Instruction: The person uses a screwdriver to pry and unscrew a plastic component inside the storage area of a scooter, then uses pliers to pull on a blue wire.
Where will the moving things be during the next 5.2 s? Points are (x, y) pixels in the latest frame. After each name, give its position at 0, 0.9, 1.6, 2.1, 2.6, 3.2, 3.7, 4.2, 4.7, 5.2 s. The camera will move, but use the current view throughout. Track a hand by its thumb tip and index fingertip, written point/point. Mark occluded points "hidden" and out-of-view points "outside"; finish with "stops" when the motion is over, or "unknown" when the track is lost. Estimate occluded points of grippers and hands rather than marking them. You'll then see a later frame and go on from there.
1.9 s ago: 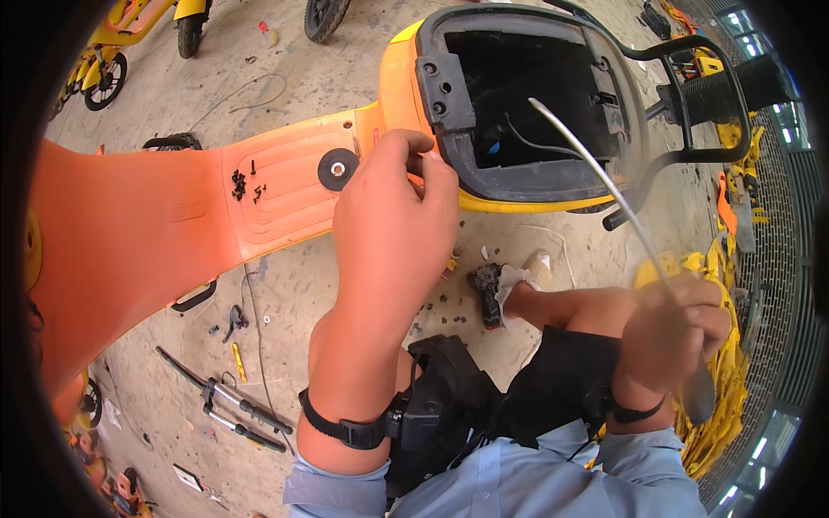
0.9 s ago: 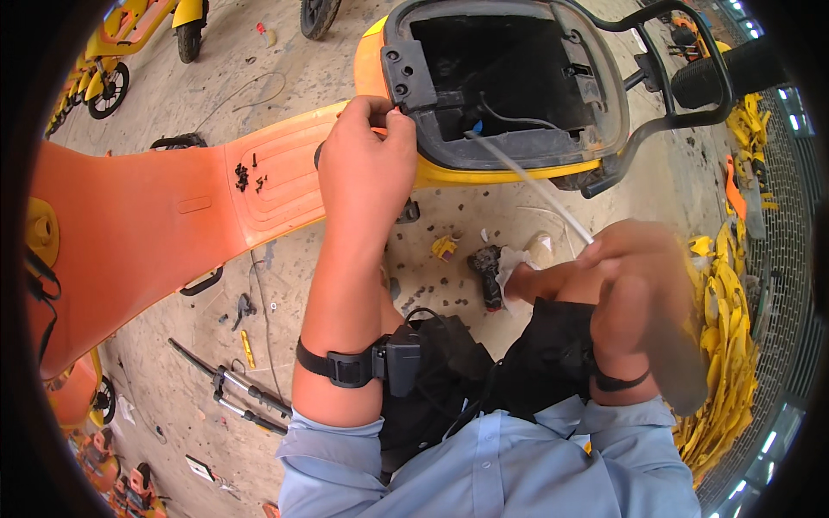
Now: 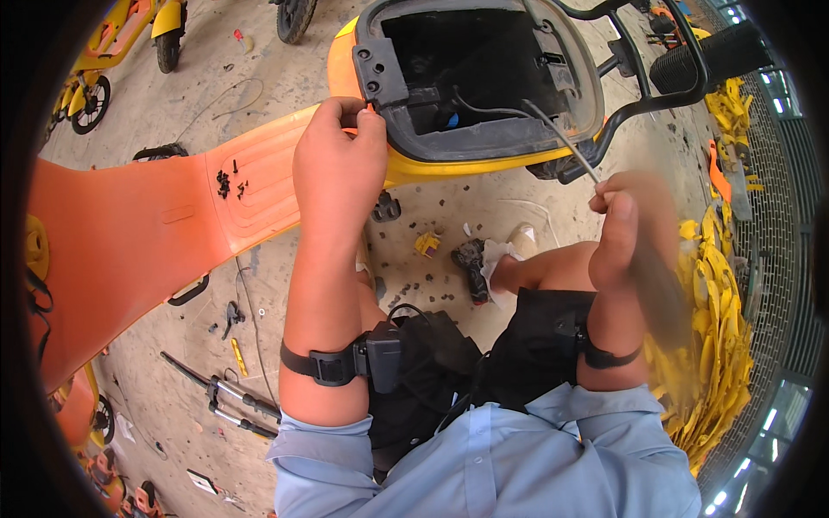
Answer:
long screwdriver with black handle: (593, 177) (606, 137) (612, 134) (616, 128) (562, 123) (544, 125) (577, 130) (566, 100) (556, 134) (556, 140)
left hand: (368, 114)/(359, 111) (419, 104)/(405, 74) (465, 121)/(454, 120) (368, 75)/(356, 84) (343, 107)/(315, 82) (366, 114)/(366, 111) (276, 222)/(267, 233) (291, 180)/(276, 144) (329, 131)/(307, 103) (345, 96)/(318, 73)
right hand: (603, 192)/(608, 198) (623, 152)/(617, 154) (648, 140)/(629, 140) (649, 135)/(630, 132) (634, 119)/(608, 123) (616, 114)/(593, 108) (629, 129)/(603, 132) (565, 132)/(564, 98) (556, 181)/(570, 146) (570, 171)/(568, 147)

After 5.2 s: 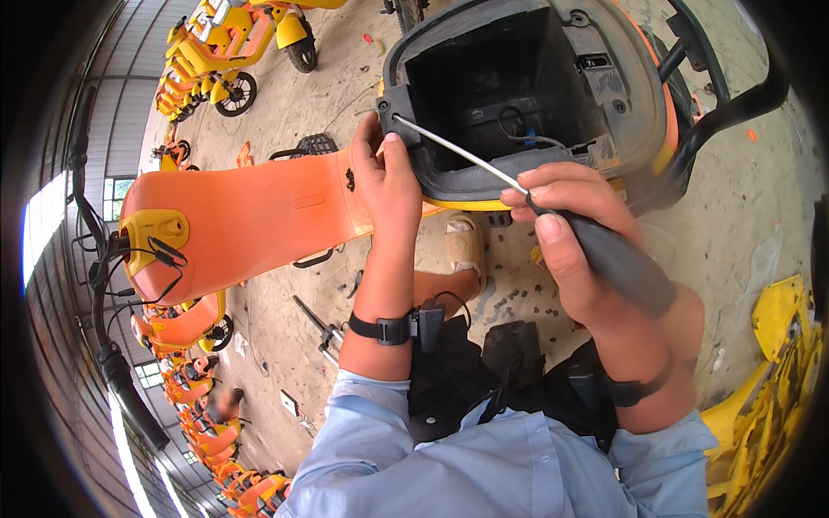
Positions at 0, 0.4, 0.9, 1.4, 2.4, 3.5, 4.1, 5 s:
long screwdriver with black handle: (521, 190) (544, 155) (543, 142) (539, 178) (440, 248) (409, 255) (408, 250) (425, 241)
left hand: (389, 136)/(371, 116) (432, 145)/(420, 110) (498, 141)/(503, 122) (504, 172)/(508, 157) (373, 106)/(374, 95) (367, 104)/(370, 95) (408, 98)/(417, 98) (405, 100)/(418, 116)
right hand: (540, 228)/(538, 198) (600, 154)/(561, 146) (701, 179)/(685, 137) (593, 251)/(622, 236) (448, 347)/(472, 266) (398, 322)/(393, 291) (400, 319)/(390, 292) (416, 318)/(441, 243)

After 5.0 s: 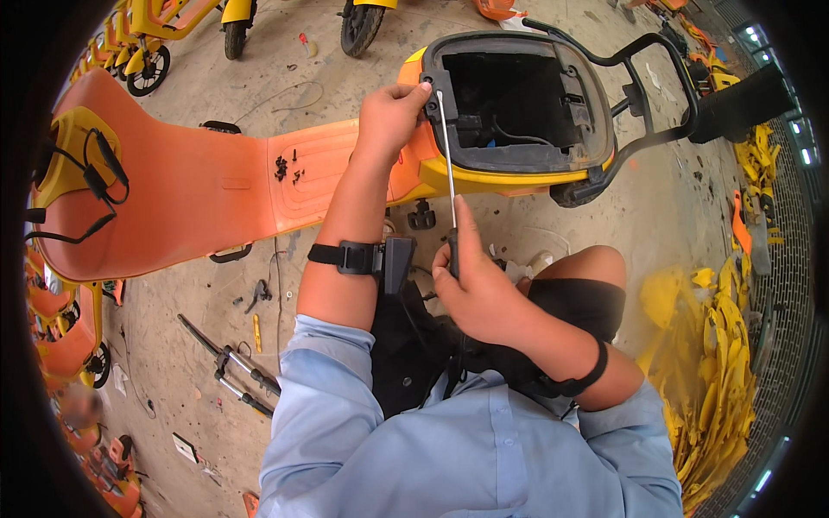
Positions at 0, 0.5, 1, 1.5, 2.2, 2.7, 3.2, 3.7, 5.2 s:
long screwdriver with black handle: (453, 201) (462, 200) (547, 154) (632, 270) (619, 252) (609, 249) (606, 245) (612, 245) (606, 233)
left hand: (430, 85)/(425, 103) (430, 84)/(424, 99) (428, 84)/(423, 98) (426, 83)/(422, 100) (413, 83)/(411, 100) (411, 83)/(410, 101) (407, 84)/(405, 102) (408, 84)/(406, 101) (400, 87)/(401, 100)
right hand: (440, 276)/(463, 206) (454, 265)/(471, 203) (627, 228)/(568, 182) (647, 320)/(651, 295) (628, 300)/(627, 281) (615, 287)/(615, 287) (610, 282)/(612, 282) (620, 282)/(620, 282) (608, 265)/(609, 267)

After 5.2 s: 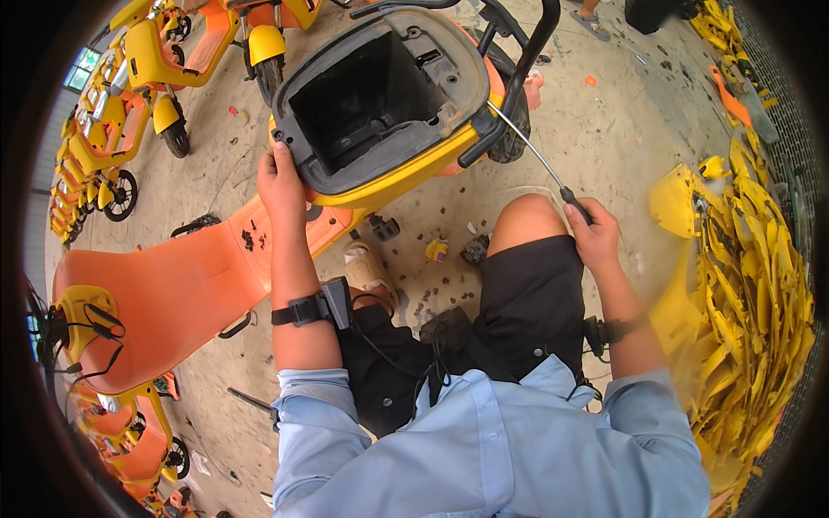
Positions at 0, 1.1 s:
long screwdriver with black handle: (551, 172) (580, 110)
left hand: (278, 144)/(290, 150) (399, 120)/(365, 91)
right hand: (565, 206)/(571, 207) (611, 166)/(624, 147)

